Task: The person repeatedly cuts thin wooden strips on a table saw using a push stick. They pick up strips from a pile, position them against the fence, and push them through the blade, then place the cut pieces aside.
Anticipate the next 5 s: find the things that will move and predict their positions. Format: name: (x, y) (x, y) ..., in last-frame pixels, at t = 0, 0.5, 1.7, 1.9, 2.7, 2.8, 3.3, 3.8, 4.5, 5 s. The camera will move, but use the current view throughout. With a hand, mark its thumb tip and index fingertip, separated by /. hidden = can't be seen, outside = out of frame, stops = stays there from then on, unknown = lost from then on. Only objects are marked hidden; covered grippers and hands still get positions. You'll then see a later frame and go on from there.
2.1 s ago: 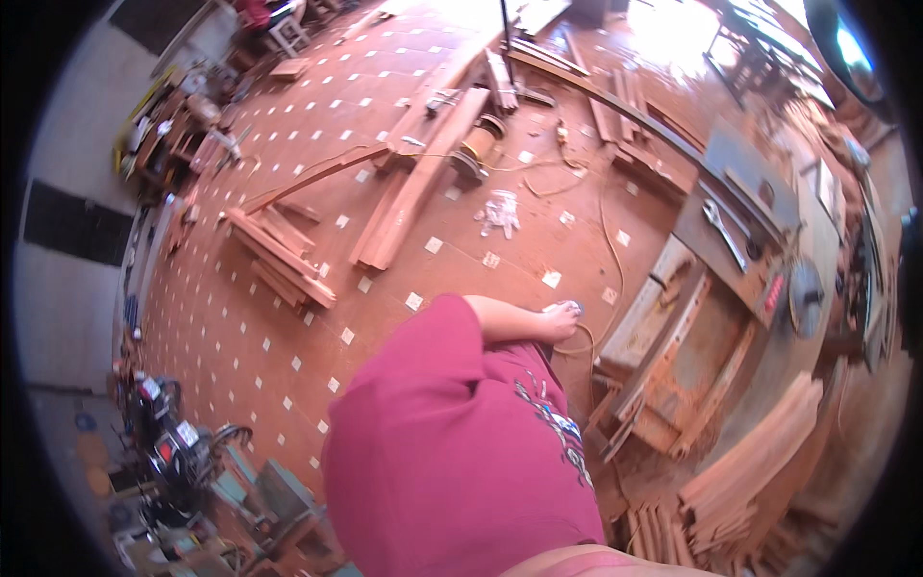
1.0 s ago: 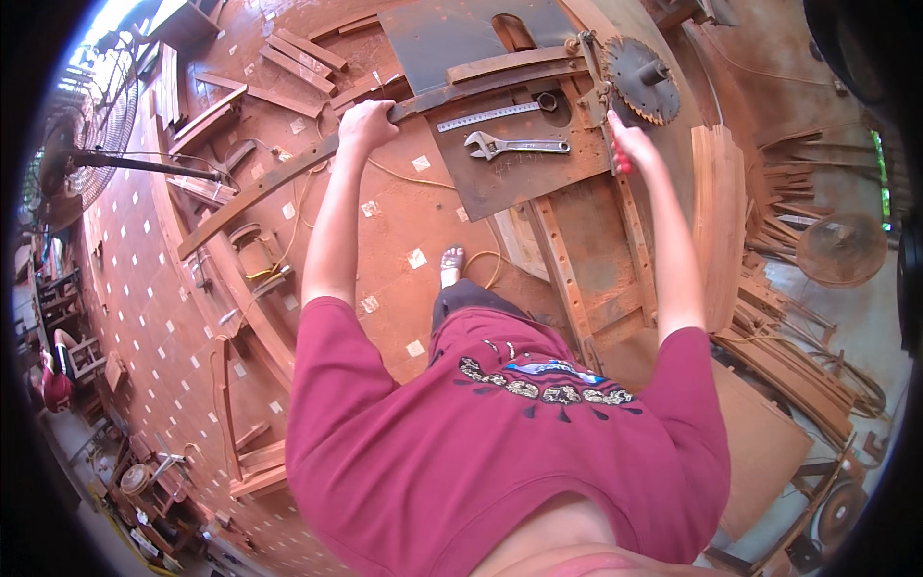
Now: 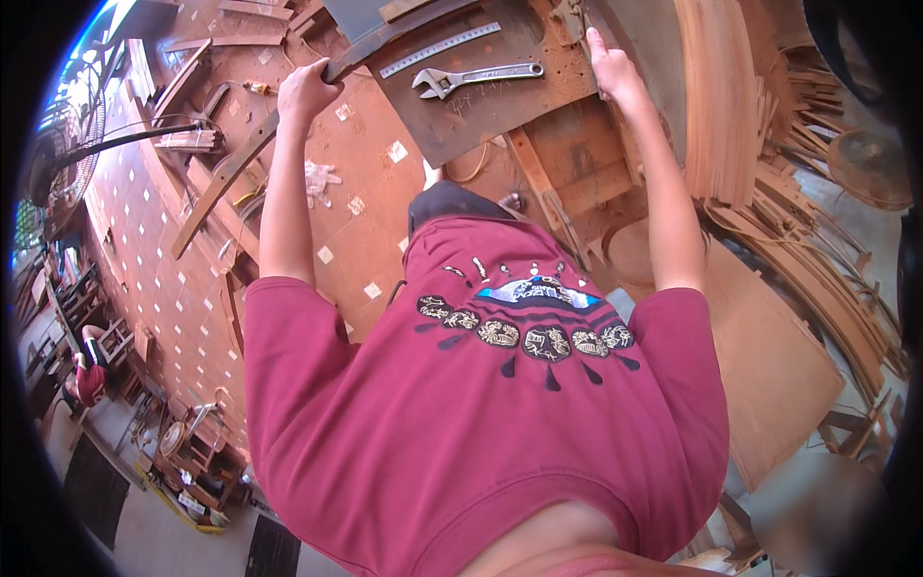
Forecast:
metal sliding saw table with long curved fence: (469, 43) (506, 108) (474, 111) (481, 118) (496, 74) (467, 48) outside outside (441, 7) (478, 72)
toggle clamp with red handle: (588, 26) (619, 90) (644, 134) (647, 141) (612, 58) (591, 30) outside outside outside (609, 76)
short curved wooden strip: (407, 6) hidden hidden hidden (481, 18) outside outside outside outside (490, 35)
left hand: (339, 83)/(329, 63) (363, 126)/(351, 112) (372, 126)/(362, 113) (370, 124)/(362, 114) (357, 110)/(352, 99) (342, 91)/(339, 82) (294, 10)/(296, 3) outside (327, 67)/(324, 61) (365, 129)/(359, 120)
right hand: (589, 33)/(594, 77) (625, 102)/(622, 138) (598, 263)/(608, 260) (641, 256)/(647, 252) (608, 62)/(622, 80) (592, 37)/(607, 57) outside outside (566, 5)/(578, 25) (611, 87)/(617, 104)

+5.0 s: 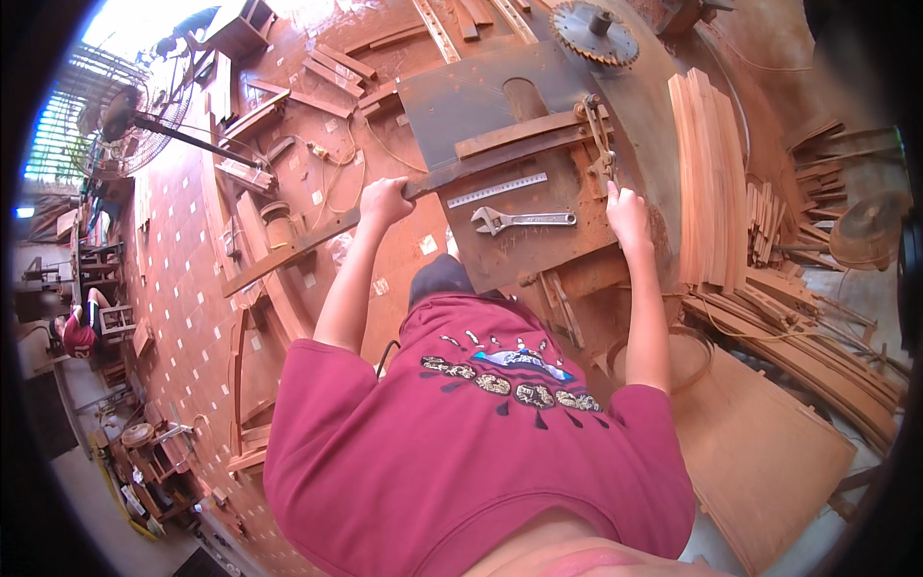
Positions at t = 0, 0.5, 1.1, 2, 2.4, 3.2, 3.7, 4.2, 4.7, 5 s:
metal sliding saw table with long curved fence: (505, 166) (506, 172) (486, 105) (452, 43) (465, 63) (506, 172) (503, 162) (471, 85) (450, 45) (446, 43)
toggle clamp with red handle: (610, 173) (613, 177) (578, 100) (532, 28) (552, 53) (611, 172) (610, 167) (560, 72) (534, 33) (528, 28)
short curved wooden strip: (516, 133) (518, 136) (488, 72) (453, 13) (467, 32) (516, 131) (513, 123) (473, 46) (453, 16) (452, 13)
left hand: (407, 197)/(404, 188) (410, 204)/(404, 196) (389, 136)/(387, 130) (370, 72)/(370, 64) (373, 90)/(376, 84) (408, 197)/(403, 189) (407, 189)/(399, 182) (379, 111)/(378, 100) (363, 71)/(368, 66) (365, 70)/(367, 65)
right hand: (611, 182)/(617, 199) (614, 189)/(622, 210) (580, 108)/(592, 130) (532, 34)/(549, 51) (552, 60)/(569, 79) (611, 182)/(620, 202) (609, 174)/(618, 196) (560, 77)/(574, 100) (533, 38)/(549, 56) (527, 34)/(544, 52)

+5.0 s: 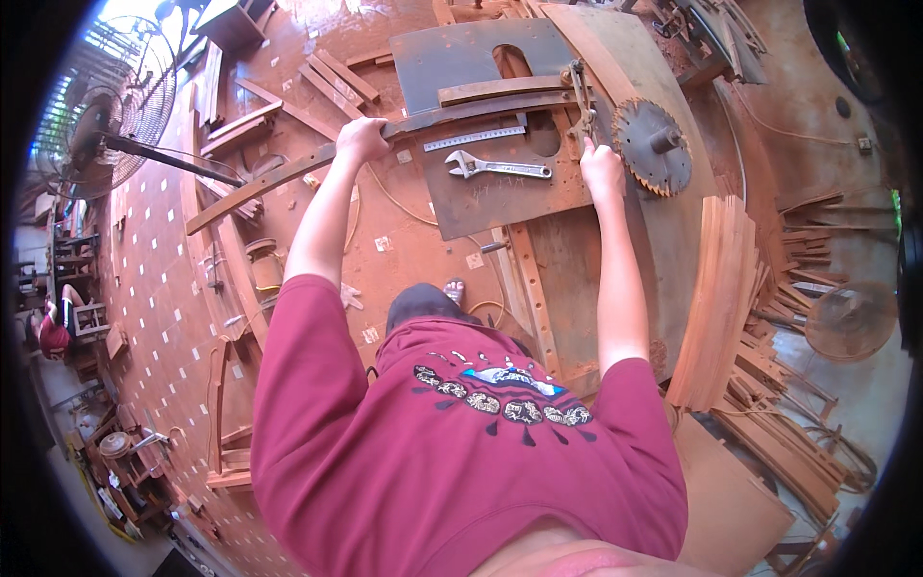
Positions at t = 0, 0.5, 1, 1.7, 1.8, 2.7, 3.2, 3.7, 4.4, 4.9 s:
metal sliding saw table with long curved fence: (487, 125) (495, 140) (518, 217) (533, 282) (532, 281) (514, 167) (499, 123) (507, 141) (533, 243) (531, 284)
toggle clamp with red handle: (587, 130) (591, 152) (617, 236) (635, 306) (635, 306) (611, 182) (595, 130) (600, 153) (631, 266) (636, 307)
short curved wooden strip: (500, 87) (511, 114) (542, 206) (560, 279) (558, 277) (518, 136) (500, 86) (513, 111) (550, 232) (564, 283)
left hand: (382, 140)/(384, 130) (392, 169)/(389, 159) (416, 254)/(409, 244) (435, 317)/(428, 306) (435, 318)/(427, 308) (396, 188)/(397, 178) (384, 142)/(387, 133) (391, 166)/(395, 154) (425, 280)/(421, 270) (521, 298)/(513, 260)
right hand: (585, 137)/(594, 156) (594, 169)/(600, 183) (620, 262)/(623, 270) (637, 331)/(638, 338) (635, 331)/(638, 339) (609, 192)/(615, 210) (590, 137)/(600, 156) (599, 166)/(607, 184) (630, 288)/(635, 296) (633, 331)/(637, 338)

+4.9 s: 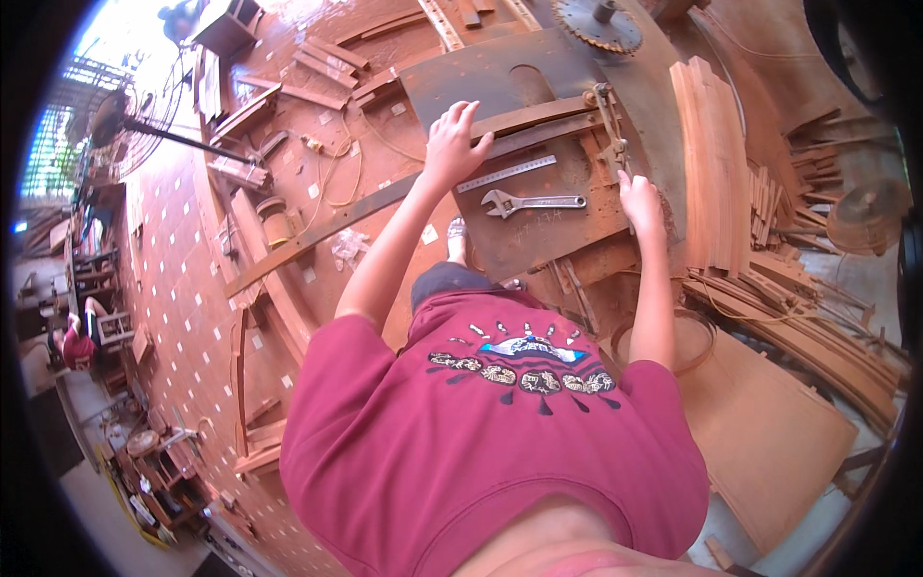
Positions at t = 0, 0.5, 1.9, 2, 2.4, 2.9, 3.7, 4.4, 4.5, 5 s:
metal sliding saw table with long curved fence: (512, 156) (555, 155) stops
toggle clamp with red handle: (622, 162) (618, 169) hidden hidden hidden hidden (642, 192) stops
short curved wooden strip: (528, 117) (515, 93) (413, 345) (412, 334) (428, 292) (454, 290) hidden hidden hidden hidden
left hand: (491, 140)/(476, 106) (447, 102)/(449, 92) (414, 355)/(403, 358) (419, 345)/(410, 348) (440, 308)/(420, 301) (427, 367)/(418, 373) (563, 332)/(556, 334) (681, 296)/(674, 300) (692, 279)/(685, 284) (723, 209)/(716, 214)
right hand: (621, 173)/(631, 190) (619, 182)/(634, 178) (587, 420)/(592, 417) (573, 444)/(572, 440) (600, 479)/(600, 477) (601, 448)/(602, 448) (681, 370)/(683, 377) (758, 279)/(761, 276) (767, 278)/(769, 279) (781, 274)/(781, 277)

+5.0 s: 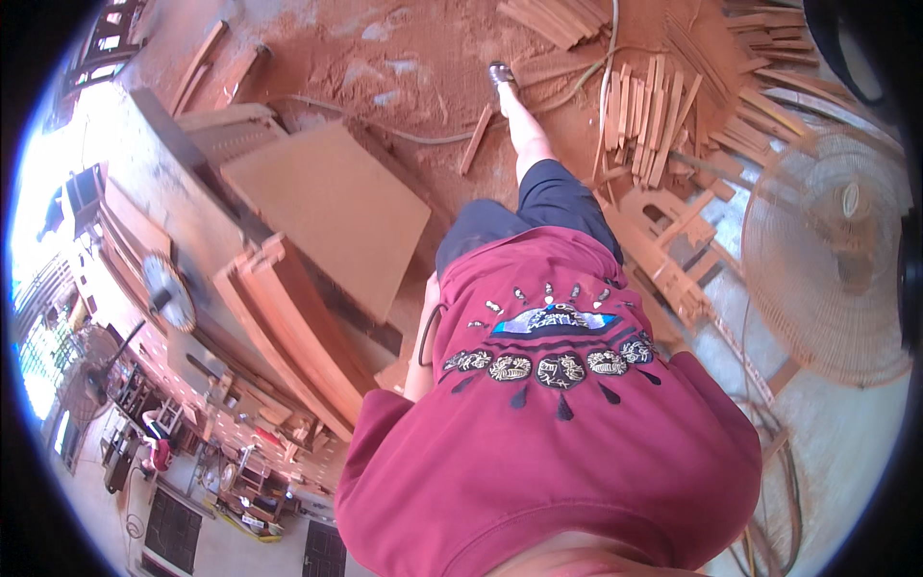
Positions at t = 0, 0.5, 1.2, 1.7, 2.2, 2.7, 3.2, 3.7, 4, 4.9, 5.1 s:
short curved wooden strip: (548, 20) (548, 20) (548, 20) (548, 23) (543, 27) (554, 19) outside (683, 120) (608, 210) (525, 452) (482, 507)
short curved wooden strip: (541, 27) (541, 27) (541, 27) (545, 26) (538, 29) (548, 20) outside (678, 107) (607, 201) (530, 452) (484, 502)
left hand: (454, 279)/(453, 280) (397, 4)/(398, 14) outside outside outside outside outside (734, 70)/(728, 71) (710, 181)/(702, 178) (581, 498)/(569, 492) (516, 546)/(510, 536)
right hand: (625, 299)/(628, 299) outside (590, 71)/(583, 82) (585, 37)/(589, 51) (579, 48)/(579, 59) (599, 49)/(598, 55) (718, 53)/(723, 67) (635, 201)/(634, 200) (518, 270)/(520, 276) (441, 413)/(443, 412) (424, 429)/(433, 423)

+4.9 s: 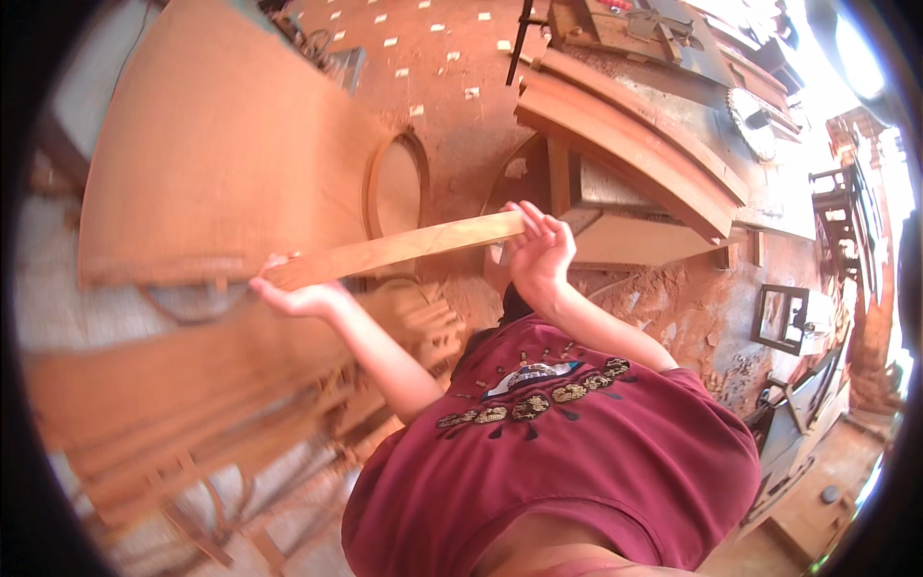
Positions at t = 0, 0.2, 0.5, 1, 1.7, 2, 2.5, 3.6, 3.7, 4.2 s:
short curved wooden strip: (397, 248) (368, 104) outside outside outside outside (425, 13) outside outside (680, 22)
short curved wooden strip: (399, 258) (374, 118) outside outside outside outside (719, 34) hidden hidden hidden
left hand: (253, 281)/(274, 265) (244, 118)/(265, 118) outside outside outside outside (725, 36)/(707, 49) outside outside outside
right hand: (551, 218)/(522, 201) (502, 148)/(483, 151) (516, 65)/(507, 65) outside outside outside (430, 18)/(428, 32) outside outside (677, 30)/(685, 29)

